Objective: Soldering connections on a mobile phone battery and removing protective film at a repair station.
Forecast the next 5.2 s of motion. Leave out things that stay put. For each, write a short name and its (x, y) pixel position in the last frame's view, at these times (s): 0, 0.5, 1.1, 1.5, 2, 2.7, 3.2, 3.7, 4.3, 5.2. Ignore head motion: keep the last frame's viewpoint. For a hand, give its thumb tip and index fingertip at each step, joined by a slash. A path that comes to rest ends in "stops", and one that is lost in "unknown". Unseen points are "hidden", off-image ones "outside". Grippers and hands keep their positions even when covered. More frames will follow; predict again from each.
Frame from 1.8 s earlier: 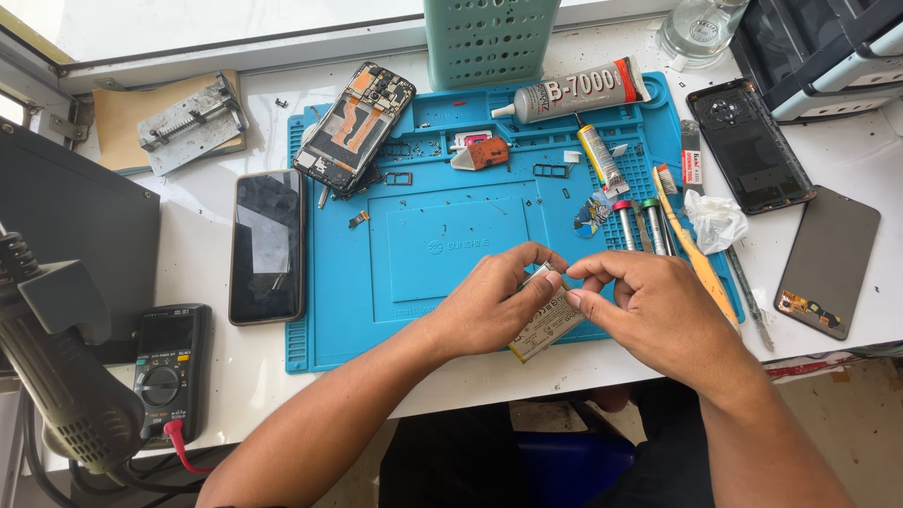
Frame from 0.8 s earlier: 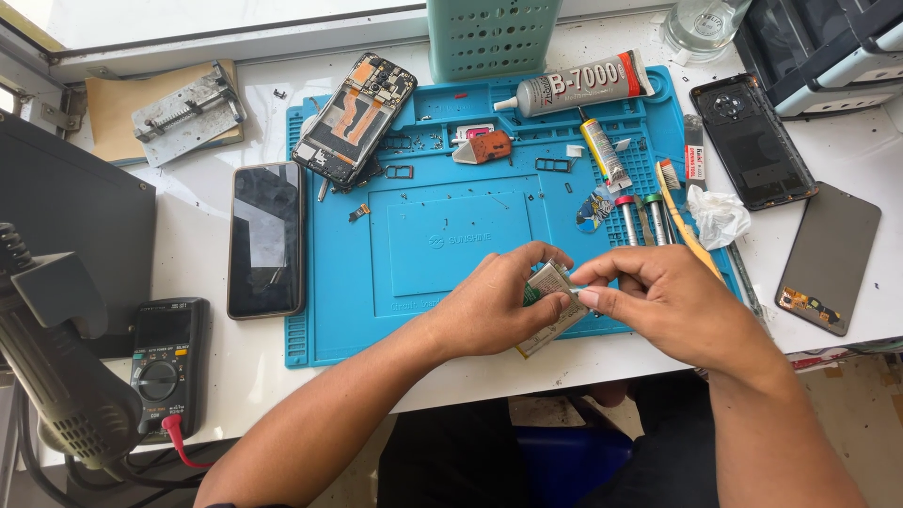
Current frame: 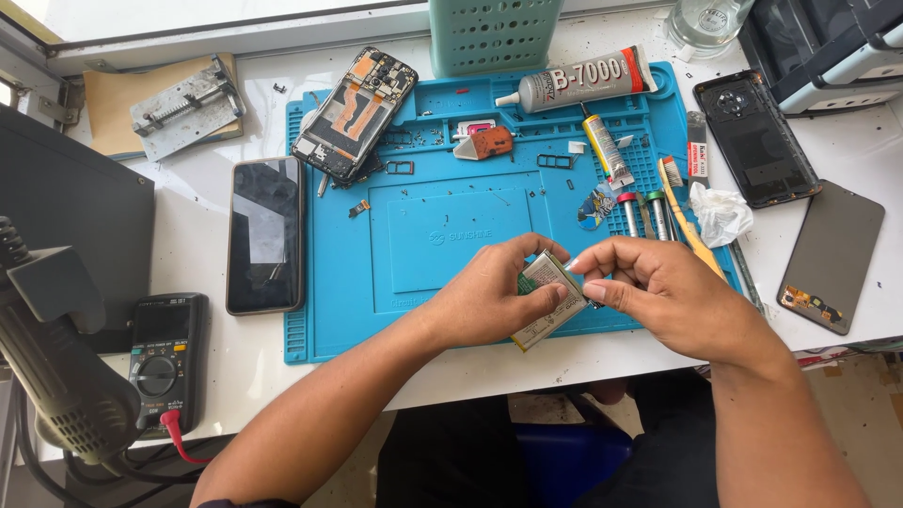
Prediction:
left hand: (566, 288)/(567, 265) (566, 290)/(567, 265) (567, 293)/(567, 267) (566, 291)/(567, 265) (562, 293)/(567, 266) (566, 292)/(567, 269) (566, 291)/(568, 269) (566, 291)/(567, 269) (569, 279)/(561, 281) (547, 250)/(548, 280)

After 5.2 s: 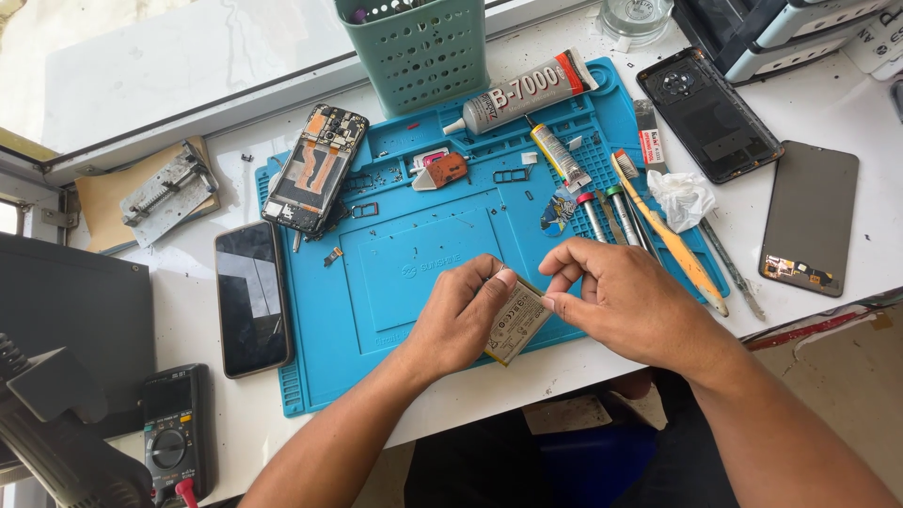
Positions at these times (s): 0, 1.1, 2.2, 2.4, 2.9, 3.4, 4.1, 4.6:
flat silver phone battery: (512, 317) (509, 313) (504, 319) (506, 322) (515, 333) (507, 326) (495, 301) (500, 304)
left hand: (503, 268)/(514, 295) (515, 274)/(520, 284) (515, 283)/(512, 295) (513, 284)/(517, 299) (508, 292)/(526, 310) (504, 285)/(522, 295) (485, 268)/(476, 238) (490, 272)/(477, 252)
right hand: (556, 298)/(542, 278) (548, 288)/(542, 294) (533, 297)/(536, 304) (539, 303)/(539, 306) (527, 293)/(537, 308) (540, 303)/(543, 311) (529, 278)/(512, 269) (531, 278)/(518, 280)

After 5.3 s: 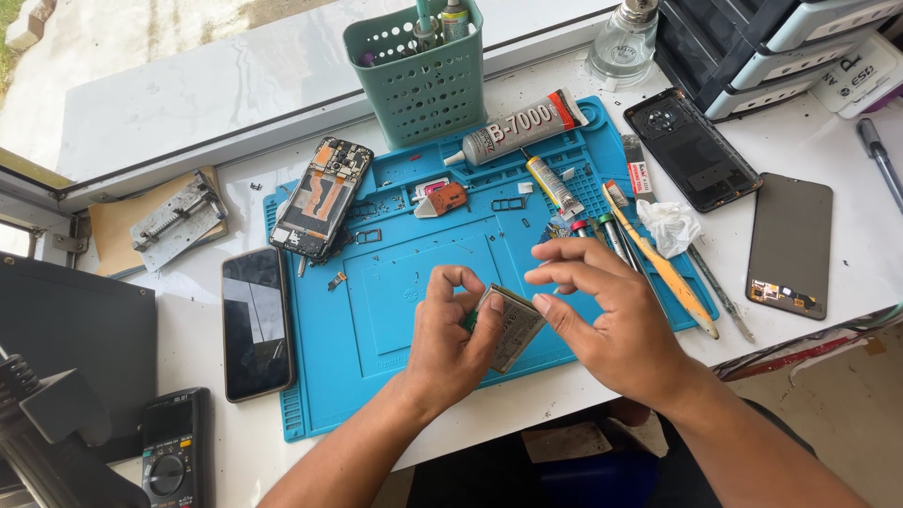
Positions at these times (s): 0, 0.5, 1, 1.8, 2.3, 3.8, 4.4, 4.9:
flat silver phone battery: (505, 327) (507, 334) (511, 337) (521, 352) (516, 343) (482, 306) (481, 313) (488, 313)
left hand: (497, 301)/(484, 288) (498, 306)/(486, 305) (501, 314)/(496, 304) (511, 330)/(506, 299) (503, 305)/(509, 288) (459, 265)/(469, 273) (464, 279)/(470, 278) (463, 280)/(473, 278)
right hand: (536, 300)/(525, 284) (516, 296)/(503, 294) (514, 298)/(503, 303) (519, 287)/(520, 321) (522, 302)/(520, 308) (531, 273)/(512, 280) (499, 299)/(496, 289) (514, 310)/(521, 283)

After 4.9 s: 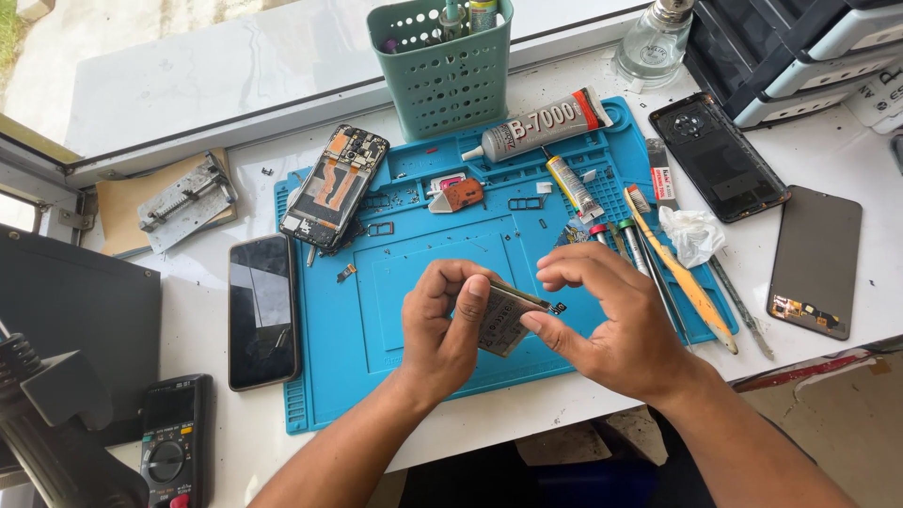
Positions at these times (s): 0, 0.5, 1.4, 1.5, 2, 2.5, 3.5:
flat silver phone battery: (504, 315) (505, 316) (509, 319) (507, 315) (562, 295) (570, 293) (554, 294)
left hand: (479, 279)/(489, 278) (479, 283)/(500, 258) (483, 275)/(494, 294) (480, 271)/(498, 287) (522, 297)/(518, 298) (522, 296)/(534, 294) (507, 293)/(515, 280)
right hand: (530, 313)/(539, 286) (541, 303)/(539, 296) (524, 322)/(516, 311) (528, 311)/(522, 309) (569, 265)/(558, 273) (576, 256)/(565, 264) (569, 267)/(553, 262)

